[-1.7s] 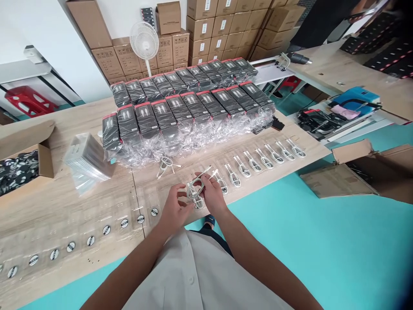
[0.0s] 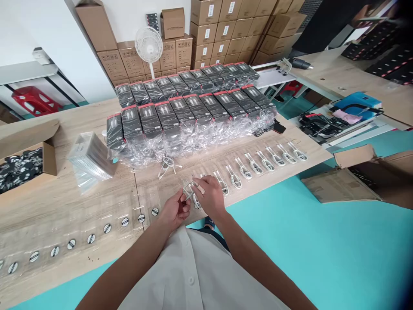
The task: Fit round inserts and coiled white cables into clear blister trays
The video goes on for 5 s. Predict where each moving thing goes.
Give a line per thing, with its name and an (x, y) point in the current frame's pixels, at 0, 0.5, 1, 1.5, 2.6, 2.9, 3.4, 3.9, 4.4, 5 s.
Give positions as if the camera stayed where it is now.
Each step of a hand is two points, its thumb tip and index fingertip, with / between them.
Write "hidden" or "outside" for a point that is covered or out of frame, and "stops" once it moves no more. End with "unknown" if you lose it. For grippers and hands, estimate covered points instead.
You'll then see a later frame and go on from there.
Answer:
coiled white cable: (191, 191) (184, 196) (180, 203) (199, 189) (187, 179) (193, 188) (192, 183) (194, 181) (190, 179) (189, 185)
clear blister tray with round insert: (172, 204) (172, 204) (172, 204) (176, 188) (179, 187) (172, 200) hidden hidden hidden hidden
left hand: (184, 187)/(183, 200) (177, 196)/(184, 203) (158, 204)/(154, 201) (176, 185)/(163, 170) (176, 180)/(176, 176) (173, 196)/(162, 181) (187, 188)/(185, 191) (187, 184)/(189, 195) (183, 181)/(182, 191) (186, 181)/(185, 191)
right hand: (196, 185)/(193, 181) (187, 183)/(183, 183) (181, 205)/(180, 200) (192, 183)/(194, 186) (182, 182)/(186, 172) (189, 176)/(188, 181) (190, 170)/(194, 176) (196, 168)/(196, 175) (195, 184)/(196, 192) (192, 176)/(189, 175)

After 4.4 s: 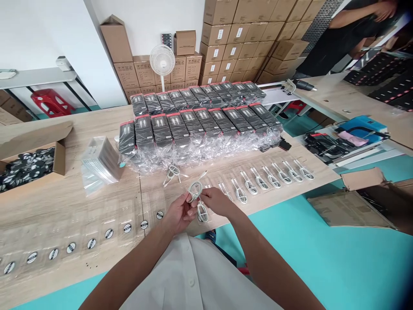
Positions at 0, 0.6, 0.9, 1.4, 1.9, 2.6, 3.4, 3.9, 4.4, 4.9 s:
coiled white cable: (196, 189) (195, 196) (196, 190) (202, 199) (200, 194) (189, 207) (195, 209) (189, 200) stops
left hand: (189, 191)/(188, 201) (192, 191)/(190, 202) (193, 195)/(191, 207) (199, 202)/(191, 216) (192, 202)/(191, 204) (174, 199)/(165, 192) (182, 192)/(183, 191) (183, 192)/(180, 182) (181, 198)/(175, 183) (180, 191)/(177, 192)
right hand: (200, 195)/(201, 203) (199, 187)/(195, 185) (228, 177)/(218, 182) (209, 187)/(208, 194) (200, 185)/(195, 186) (190, 210)/(188, 208) (185, 197)/(187, 204) (185, 199)/(185, 201) (184, 200)/(185, 204) (181, 202)/(182, 207)

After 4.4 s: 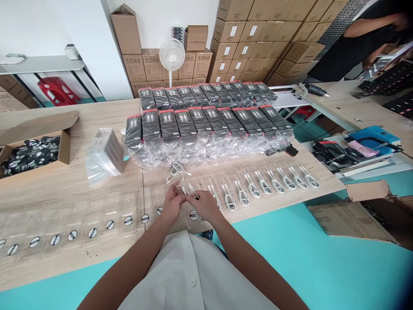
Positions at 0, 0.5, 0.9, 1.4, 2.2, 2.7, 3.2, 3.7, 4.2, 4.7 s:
clear blister tray with round insert: (189, 204) (187, 206) (184, 201) (187, 198) (187, 194) (186, 194) (186, 194) (185, 196) (188, 204) (188, 209)
left hand: (185, 196)/(179, 181) (185, 189)/(181, 190) (181, 182)/(176, 185) (183, 186)/(179, 181) (184, 183)/(181, 179) (188, 189)/(175, 175) (186, 185)/(176, 176) (180, 183)/(177, 184) (184, 188)/(182, 190) (186, 190)/(183, 194)
right hand: (188, 198)/(188, 202) (185, 199)/(186, 205) (184, 200)/(186, 203) (190, 192)/(189, 194) (194, 188)/(190, 191) (193, 189)/(194, 193) (194, 187)/(198, 192) (190, 197)/(188, 189) (195, 199)/(187, 186) (186, 204)/(187, 191)

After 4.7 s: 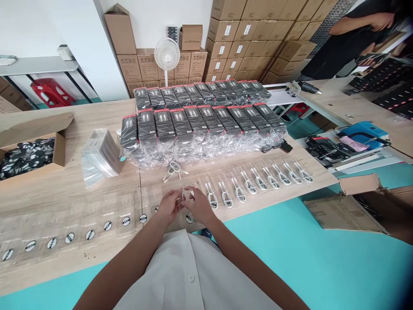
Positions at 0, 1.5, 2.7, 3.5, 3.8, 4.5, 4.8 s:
coiled white cable: (187, 195) (188, 197) (187, 183) (188, 181) (196, 184) (183, 198) (187, 196)
clear blister tray with round insert: (185, 207) hidden hidden hidden hidden (177, 197) (180, 195)
right hand: (183, 202)/(184, 189) (194, 183)/(194, 187) (195, 185)/(192, 190) (196, 173)/(198, 163) (196, 175)/(190, 171) (184, 203)/(185, 197) (190, 201)/(188, 195)

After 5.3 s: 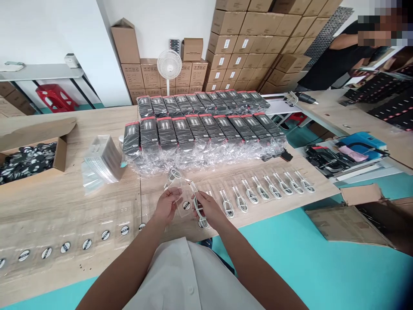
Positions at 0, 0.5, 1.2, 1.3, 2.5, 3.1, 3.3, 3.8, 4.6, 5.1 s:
coiled white cable: (197, 205) (189, 209) (189, 213) (188, 213) (187, 211) (186, 212) (183, 213) (182, 210) (185, 207) (186, 210)
clear blister tray with round insert: (183, 197) (183, 203) (184, 204) (184, 204) (182, 203) (181, 204) (180, 205) (179, 203) (182, 201) (183, 203)
left hand: (180, 194)/(176, 189) (179, 191)/(178, 191) (181, 198)/(178, 196) (181, 195)/(178, 195) (178, 188)/(175, 189) (175, 189)/(170, 192) (172, 189)/(167, 193) (176, 192)/(170, 191) (181, 193)/(177, 182) (184, 191)/(181, 188)
right hand: (196, 192)/(193, 198) (181, 197)/(182, 202) (181, 200)/(184, 207) (179, 200)/(183, 207) (181, 199)/(182, 204) (177, 202)/(180, 207) (175, 202)/(180, 207) (174, 198)/(178, 200) (185, 192)/(185, 198) (184, 196)/(190, 204)

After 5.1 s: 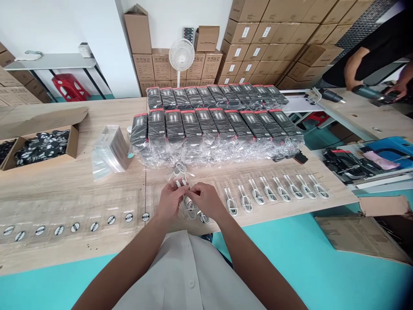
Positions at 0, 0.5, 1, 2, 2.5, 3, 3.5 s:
coiled white cable: (189, 204) (189, 200) (186, 205) (184, 208) (183, 211) (186, 212) (189, 213)
clear blister tray with round insert: (187, 197) (186, 195) (184, 199) (183, 204) (183, 207) (186, 209) (188, 210)
left hand: (189, 185)/(185, 182) (186, 183)/(184, 178) (189, 183)/(183, 183) (181, 182)/(178, 186) (183, 187)/(180, 190) unknown
right hand: (188, 191)/(193, 199) (191, 187)/(192, 195) (192, 195)/(189, 195) (186, 202)/(187, 192) (182, 201)/(183, 192) (204, 225)/(202, 218) (209, 227)/(206, 226)

